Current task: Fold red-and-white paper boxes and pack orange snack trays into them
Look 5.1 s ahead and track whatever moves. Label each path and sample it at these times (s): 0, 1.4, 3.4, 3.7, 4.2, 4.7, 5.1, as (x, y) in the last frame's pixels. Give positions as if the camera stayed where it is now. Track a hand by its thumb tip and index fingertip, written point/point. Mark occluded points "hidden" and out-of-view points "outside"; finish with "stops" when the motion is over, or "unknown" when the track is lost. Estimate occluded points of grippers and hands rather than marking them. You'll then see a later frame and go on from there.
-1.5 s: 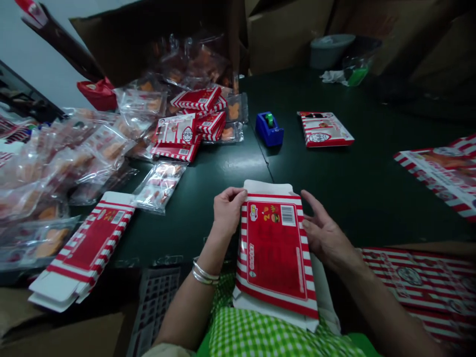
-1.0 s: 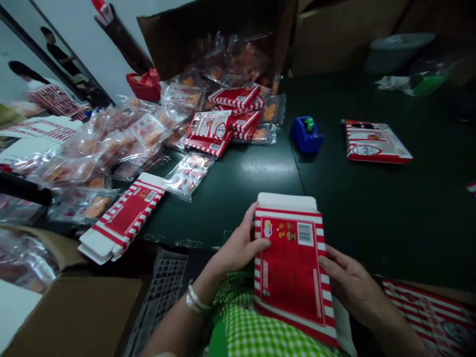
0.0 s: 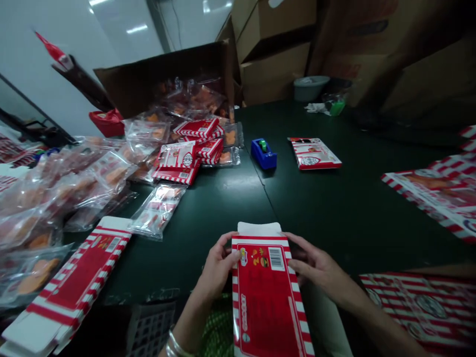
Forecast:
red-and-white paper box: (268, 296) (277, 313) hidden (240, 232) (226, 211) (226, 225) (263, 293)
left hand: (245, 249)/(240, 236) (251, 245)/(254, 249) unknown
right hand: (290, 259)/(281, 235) (281, 245)/(284, 250) (269, 155)/(269, 158) (278, 148)/(278, 153) (277, 212)/(277, 224) (279, 218)/(255, 219) (322, 200)/(311, 197)

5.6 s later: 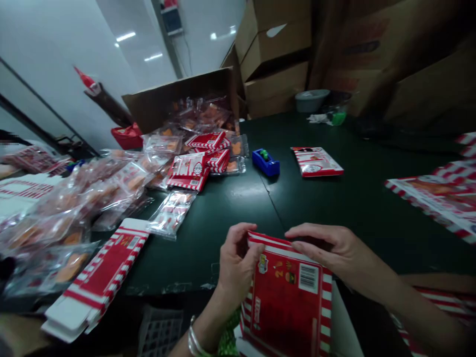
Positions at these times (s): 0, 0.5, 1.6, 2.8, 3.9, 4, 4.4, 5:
red-and-white paper box: (286, 297) (289, 302) (289, 313) (293, 312) (311, 278) (324, 263) (294, 191) (238, 155)
left hand: (259, 241)/(251, 227) (267, 251)/(253, 242) (267, 258)/(261, 243) (256, 259)/(253, 258) unknown
right hand: (290, 243)/(283, 239) (298, 249)/(292, 254) (270, 252)/(258, 257) (287, 256)/(293, 265) (300, 257)/(304, 248) (333, 233)/(321, 225) (345, 177)/(334, 174) (229, 173)/(225, 166)

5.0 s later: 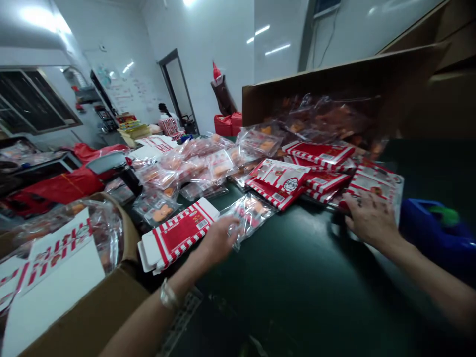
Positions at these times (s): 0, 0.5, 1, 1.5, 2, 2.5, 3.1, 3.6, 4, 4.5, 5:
red-and-white paper box: (180, 231) (185, 227) (170, 211) (372, 348) outside outside outside outside outside outside outside
left hand: (240, 227)/(244, 219) (186, 207)/(184, 204) (161, 193)/(161, 194) (278, 258)/(270, 232) (298, 303)/(303, 289) (373, 327)/(345, 286) outside/(328, 301) outside/(325, 316) (359, 354)/(337, 306) outside/(341, 323) (365, 354)/(354, 344)
right hand: (344, 210)/(339, 196) (279, 242)/(276, 239) (253, 255)/(254, 254) (338, 300)/(344, 311) (342, 314)/(328, 296) (366, 298)/(345, 273) outside/(391, 323) outside outside outside outside

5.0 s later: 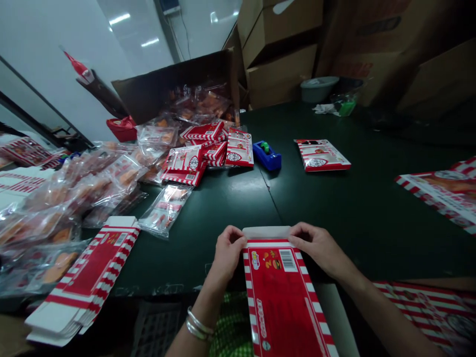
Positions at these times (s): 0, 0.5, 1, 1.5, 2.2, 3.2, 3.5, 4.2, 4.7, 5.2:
red-and-white paper box: (281, 297) (288, 320) (294, 321) (303, 325) (304, 325) (305, 323) (290, 318) (295, 322) (277, 270) (278, 266)
left hand: (246, 239)/(243, 239) (262, 248)/(255, 250) (270, 248)/(270, 253) (273, 256)/(271, 237) (271, 245)/(271, 250) (276, 255)/(276, 250) (266, 248)/(263, 248) (269, 246)/(268, 251) (259, 239)/(262, 248) unknown
right hand: (287, 236)/(292, 237) (294, 251)/(301, 255) (296, 249)/(305, 252) (288, 248)/(293, 261) (294, 252)/(297, 267) (302, 248)/(297, 258) (317, 252)/(306, 249) (315, 253)/(306, 254) (291, 188)/(291, 190) (278, 159)/(280, 159)

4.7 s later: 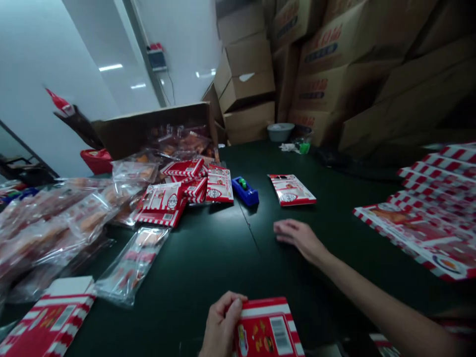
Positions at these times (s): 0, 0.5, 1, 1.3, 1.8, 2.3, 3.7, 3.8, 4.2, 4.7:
red-and-white paper box: (266, 330) (267, 324) (267, 319) (267, 317) (264, 310) (234, 260) (244, 273) (244, 274) (245, 276) (259, 284)
orange snack tray in clear wrapper: (134, 263) (134, 263) (134, 263) (134, 263) (134, 263) (134, 263) (136, 259) (142, 264) (117, 275) (154, 305)
right hand: (267, 230)/(268, 230) (255, 196)/(257, 196) (258, 199)/(257, 200) (254, 202)/(254, 203) (279, 200)/(290, 212) (276, 305)/(281, 315) unknown

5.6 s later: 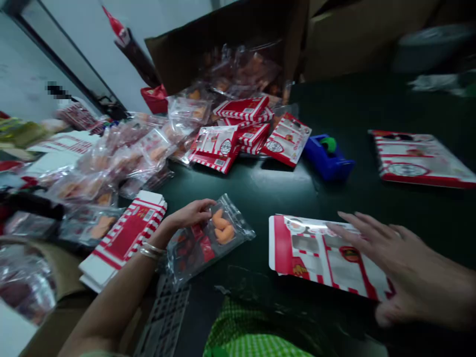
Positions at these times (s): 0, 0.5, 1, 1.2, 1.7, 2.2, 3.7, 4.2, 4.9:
red-and-white paper box: (327, 256) (322, 252) (327, 255) (323, 255) (324, 253) (303, 250) (304, 244) (307, 310) (309, 336)
orange snack tray in clear wrapper: (207, 238) (221, 266) (236, 273) (235, 276) (244, 264) (244, 250) hidden hidden hidden
left hand: (214, 217)/(219, 209) (227, 229)/(226, 216) (240, 234)/(239, 220) (243, 237)/(247, 222) (253, 222)/(258, 216) (273, 230)/(273, 227) (266, 243)/(264, 228) (269, 265)/(256, 230) (270, 259)/(259, 246)
right hand: (368, 297)/(324, 227) (356, 297)/(322, 231) (359, 296)/(336, 244) (358, 301)/(330, 246) (345, 283)/(337, 234) (333, 278)/(316, 231) (334, 274)/(316, 241) (322, 272)/(320, 230) (330, 276)/(331, 257)

